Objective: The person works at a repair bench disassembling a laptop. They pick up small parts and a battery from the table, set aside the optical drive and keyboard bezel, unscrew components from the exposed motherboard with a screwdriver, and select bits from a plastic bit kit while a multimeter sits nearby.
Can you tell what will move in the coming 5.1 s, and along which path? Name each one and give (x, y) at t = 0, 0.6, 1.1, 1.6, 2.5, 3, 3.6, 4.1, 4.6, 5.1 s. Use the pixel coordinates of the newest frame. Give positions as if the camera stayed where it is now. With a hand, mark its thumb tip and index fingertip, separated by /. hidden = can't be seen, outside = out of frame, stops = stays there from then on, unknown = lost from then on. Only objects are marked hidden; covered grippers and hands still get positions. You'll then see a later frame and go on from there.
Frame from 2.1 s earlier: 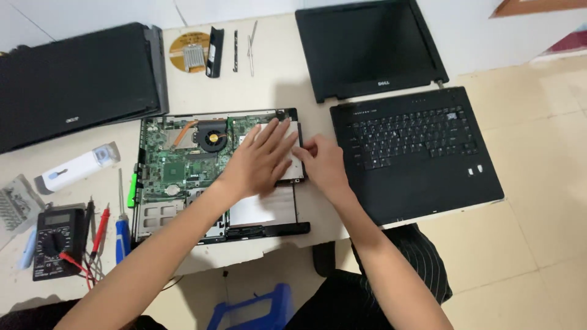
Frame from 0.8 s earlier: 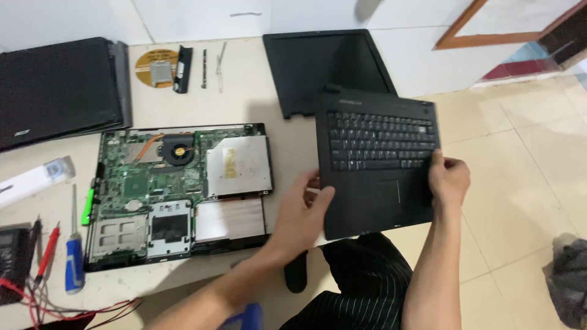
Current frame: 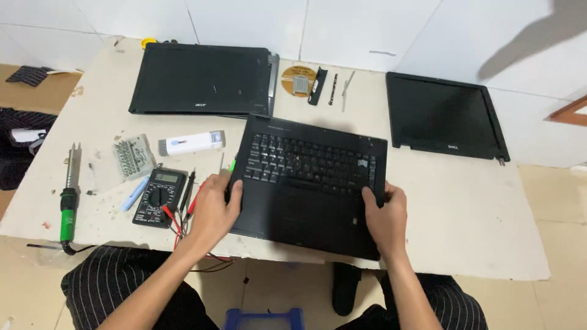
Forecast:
black laptop keyboard and palmrest assembly: (310, 185) (307, 182) (308, 183) (315, 186) (315, 189) (316, 187) (324, 187) (320, 185) (319, 182) (312, 183)
left hand: (240, 183)/(234, 178) (243, 179)/(239, 170) (248, 179)/(237, 169) (257, 180)/(246, 171) (379, 140)/(375, 141) (379, 143)/(373, 146) (393, 150)/(378, 149) (397, 157)/(382, 146) (397, 167)/(381, 146) (395, 159)/(388, 136)
right hand: (368, 187)/(377, 190) (361, 186)/(376, 186) (376, 179)/(379, 179) (383, 175)/(384, 180) (390, 183)/(389, 181) (382, 193)/(385, 188) (392, 204)/(395, 200) (391, 191)/(386, 191) (403, 221)/(391, 226) (391, 239)/(383, 242)

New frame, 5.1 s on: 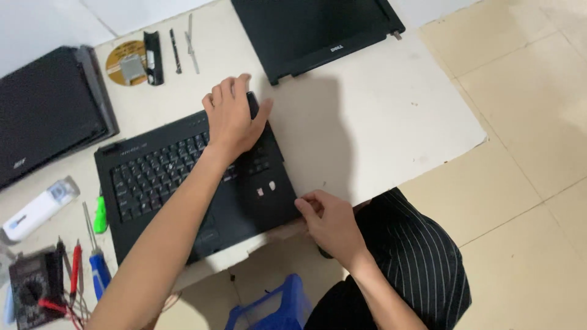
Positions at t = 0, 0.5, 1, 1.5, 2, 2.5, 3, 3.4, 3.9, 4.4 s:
black laptop keyboard and palmrest assembly: (197, 181) (188, 189) stops
left hand: (270, 104)/(248, 81) (189, 294)/(170, 258) (191, 300)/(164, 267) (155, 178)/(130, 149) (162, 177)/(124, 142) (183, 161)/(142, 131) (182, 176)/(146, 140) (152, 205)/(105, 173) (167, 172)/(137, 152) (209, 136)/(192, 110)
right hand: (299, 200)/(299, 203) (287, 209)/(282, 192) (231, 258)/(235, 212) (204, 148)/(212, 119) (197, 152)/(198, 115) (198, 132)/(209, 116) (208, 152)/(220, 116) (206, 162)/(222, 116) (215, 122)/(237, 104) (197, 23)/(211, 26)

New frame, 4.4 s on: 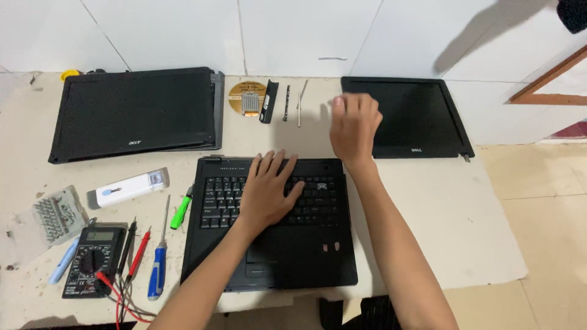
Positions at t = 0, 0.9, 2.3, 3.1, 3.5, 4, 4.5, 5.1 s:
blue-handled screwdriver: (158, 268) (158, 268) (276, 327) (278, 308) (215, 275) (101, 222) (52, 232) (56, 220)
left hand: (303, 183)/(296, 157) (291, 178)/(284, 158) (258, 319)/(253, 320) (23, 269)/(35, 254) (53, 280)/(30, 244) outside outside outside
right hand: (336, 102)/(340, 106) (299, 191)/(310, 168) outside/(267, 295) (262, 299)/(259, 286) (200, 265)/(201, 250) (61, 230)/(58, 218) (3, 243)/outside outside

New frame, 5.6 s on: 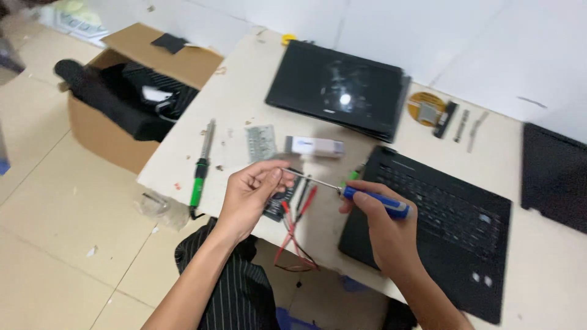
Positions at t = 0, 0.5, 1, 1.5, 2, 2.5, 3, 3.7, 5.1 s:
blue-handled screwdriver: (371, 200) (485, 278) (554, 281) (573, 269) outside outside outside outside (553, 186)
left hand: (280, 173)/(289, 164) (364, 230)/(371, 222) (442, 254)/(456, 214) (477, 223)/(487, 218) (500, 176)/(507, 172) (481, 185)/(474, 192) (495, 191)/(498, 195) (514, 208)/(510, 198) (435, 174)/(437, 173)
right hand: (357, 195)/(346, 187) (465, 269)/(452, 255) (542, 270)/(514, 257) (563, 260)/(539, 248) outside outside/(586, 204) outside outside (536, 178)/(530, 179)

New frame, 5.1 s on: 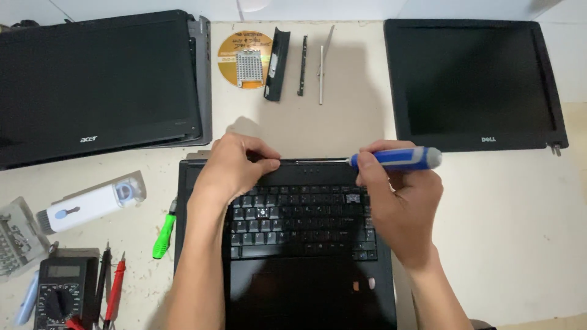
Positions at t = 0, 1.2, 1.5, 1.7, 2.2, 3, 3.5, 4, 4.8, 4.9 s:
blue-handled screwdriver: (390, 159) (320, 146) (370, 134) (412, 158) (408, 221) (349, 204) (346, 207) (343, 211) (330, 222) (330, 222)
left hand: (276, 164)/(279, 160) (278, 163)/(280, 158) (276, 157)/(294, 150) (282, 173)/(299, 166) (238, 267)/(253, 260) outside outside/(2, 255) outside/(2, 223) outside outside
right hand: (365, 155)/(364, 155) (286, 149)/(324, 153) (326, 135)/(348, 153) (378, 147)/(381, 167) (382, 203)/(381, 230) (339, 197)/(338, 211) (335, 200)/(334, 210) (329, 203)/(326, 215) (314, 213)/(311, 233) (315, 213)/(311, 232)

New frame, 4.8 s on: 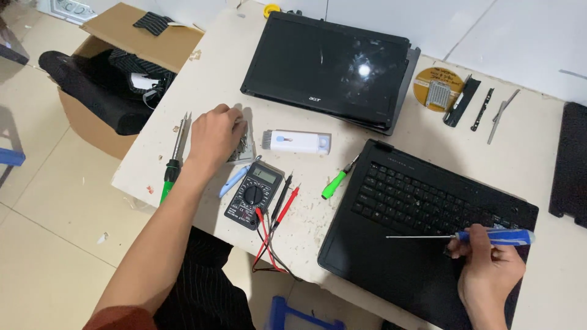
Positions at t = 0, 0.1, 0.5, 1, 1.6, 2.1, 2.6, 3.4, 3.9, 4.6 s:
blue-handled screwdriver: (491, 237) (491, 237) (491, 238) (488, 238) (485, 233) (504, 290) (501, 298) (569, 301) outside (581, 159)
left hand: (239, 122)/(233, 124) (240, 122)/(233, 124) (222, 120)/(230, 115) (240, 125)/(238, 124) (245, 122)/(245, 120) (377, 251)/(377, 244) (398, 264)/(395, 253) (395, 240)/(407, 221) (455, 170)/(461, 166) (457, 167)/(458, 169)
right hand: (475, 224)/(465, 238) (476, 224)/(465, 238) (476, 225)/(466, 237) (475, 224)/(464, 242) (469, 223)/(460, 237) (485, 283)/(481, 272) (483, 295)/(481, 280) (565, 291)/(541, 283) outside (560, 142)/(545, 161)

